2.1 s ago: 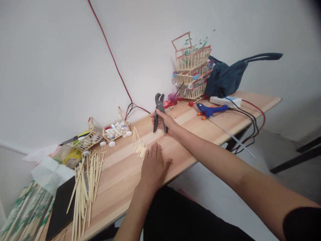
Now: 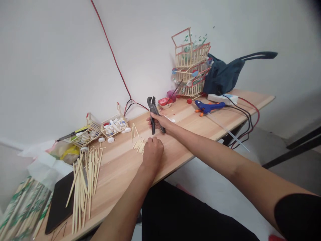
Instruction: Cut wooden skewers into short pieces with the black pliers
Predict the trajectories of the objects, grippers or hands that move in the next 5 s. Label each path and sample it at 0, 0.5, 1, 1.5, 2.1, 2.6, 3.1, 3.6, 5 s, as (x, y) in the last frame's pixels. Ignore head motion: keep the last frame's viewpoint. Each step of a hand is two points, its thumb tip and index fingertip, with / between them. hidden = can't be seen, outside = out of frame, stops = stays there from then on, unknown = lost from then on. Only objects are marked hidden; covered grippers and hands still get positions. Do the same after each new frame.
left hand: (155, 145)/(157, 145) (156, 149)/(157, 149) (154, 144)/(157, 144) (153, 142)/(156, 140) (120, 157)/(124, 155) (85, 171)/(90, 170) unknown

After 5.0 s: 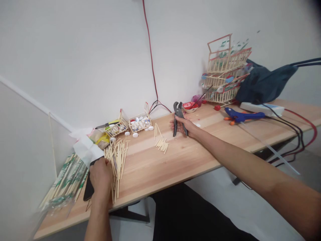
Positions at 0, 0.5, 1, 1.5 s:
single wooden skewer: hidden (122, 160) (116, 154) hidden
left hand: (109, 162)/(110, 165) (112, 163)/(113, 163) (116, 158)/(115, 163) (120, 159)/(119, 165)

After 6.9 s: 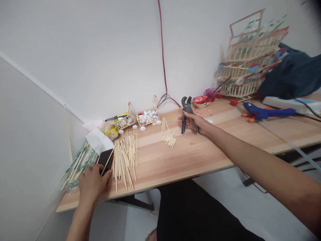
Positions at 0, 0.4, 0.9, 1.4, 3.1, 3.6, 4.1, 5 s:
black pliers: (188, 112) (188, 111) (187, 111) (187, 112) (193, 107) (188, 123) (190, 127) (190, 128)
bundle of long wooden skewers: (124, 159) (124, 159) (125, 154) (122, 155) (115, 155) hidden hidden (114, 168)
left hand: (108, 169)/(103, 169) (117, 159)/(117, 163) (132, 157)/(118, 149) (126, 159)/(121, 157) (120, 161)/(114, 164) unknown
right hand: (184, 114)/(181, 118) (184, 114)/(181, 118) (184, 114)/(181, 118) (184, 114)/(180, 118) (187, 110)/(189, 116) (182, 129)/(192, 122) (182, 132)/(190, 118) (132, 143)/(135, 147)

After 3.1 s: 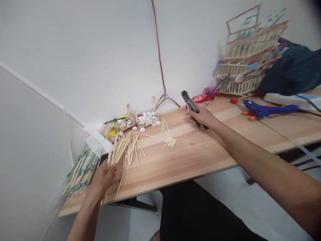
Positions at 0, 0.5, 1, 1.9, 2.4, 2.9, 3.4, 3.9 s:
black pliers: (192, 107) (188, 123) (190, 127) stops
bundle of long wooden skewers: (114, 158) hidden hidden (113, 173) (135, 130) (127, 134) (135, 143) (128, 144)
right hand: (186, 110)/(188, 116) (182, 129)/(192, 122) (182, 133)/(189, 118) (131, 146)/(134, 150) (135, 144)/(134, 144) (129, 150)/(131, 151) (137, 155)/(137, 154) (132, 157)/(139, 160)

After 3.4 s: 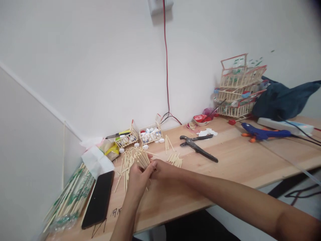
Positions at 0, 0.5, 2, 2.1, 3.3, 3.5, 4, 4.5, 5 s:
bundle of long wooden skewers: (142, 163) (136, 164) (143, 127) (143, 127) (145, 132) (145, 132) (145, 132) (149, 130) (149, 130)
left hand: (154, 161)/(152, 159) (147, 164)/(147, 163) (148, 124)/(147, 126) (148, 124)/(146, 126) (141, 139)/(141, 136) (141, 139)/(141, 136) (144, 141)/(141, 142) (149, 135)/(150, 132) (148, 136)/(149, 133)
right hand: (144, 177)/(143, 175) (141, 180)/(148, 184) (146, 188)/(149, 193) (146, 191)/(149, 195) (180, 128)/(179, 126) (182, 128)/(177, 126) (180, 129)/(179, 130) stops

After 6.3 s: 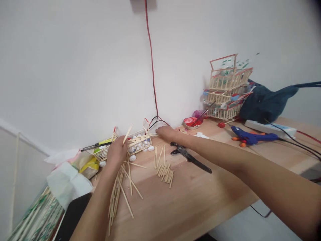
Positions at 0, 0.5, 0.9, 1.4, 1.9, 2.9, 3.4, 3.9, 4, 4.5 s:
bundle of long wooden skewers: (129, 141) (125, 143) (123, 146) (114, 165) (102, 182) (115, 171) (138, 168) (148, 169) (150, 171) (152, 172)
left hand: (127, 140)/(129, 138) (126, 148)/(128, 150) (126, 150)/(125, 154) (122, 159)/(124, 161) (97, 171)/(105, 178) (105, 173)/(117, 175) (144, 179)/(144, 171) (154, 183)/(153, 178) (158, 190)/(155, 179) (114, 204)/(127, 189)
right hand: (161, 135)/(159, 134) (175, 131)/(173, 132) (185, 136)/(185, 140) (131, 169)/(133, 169) (122, 157)/(124, 144) (100, 144)/(102, 159) (130, 161)/(126, 155) (128, 183)/(134, 195) (128, 185)/(135, 201) (138, 171)/(145, 181)

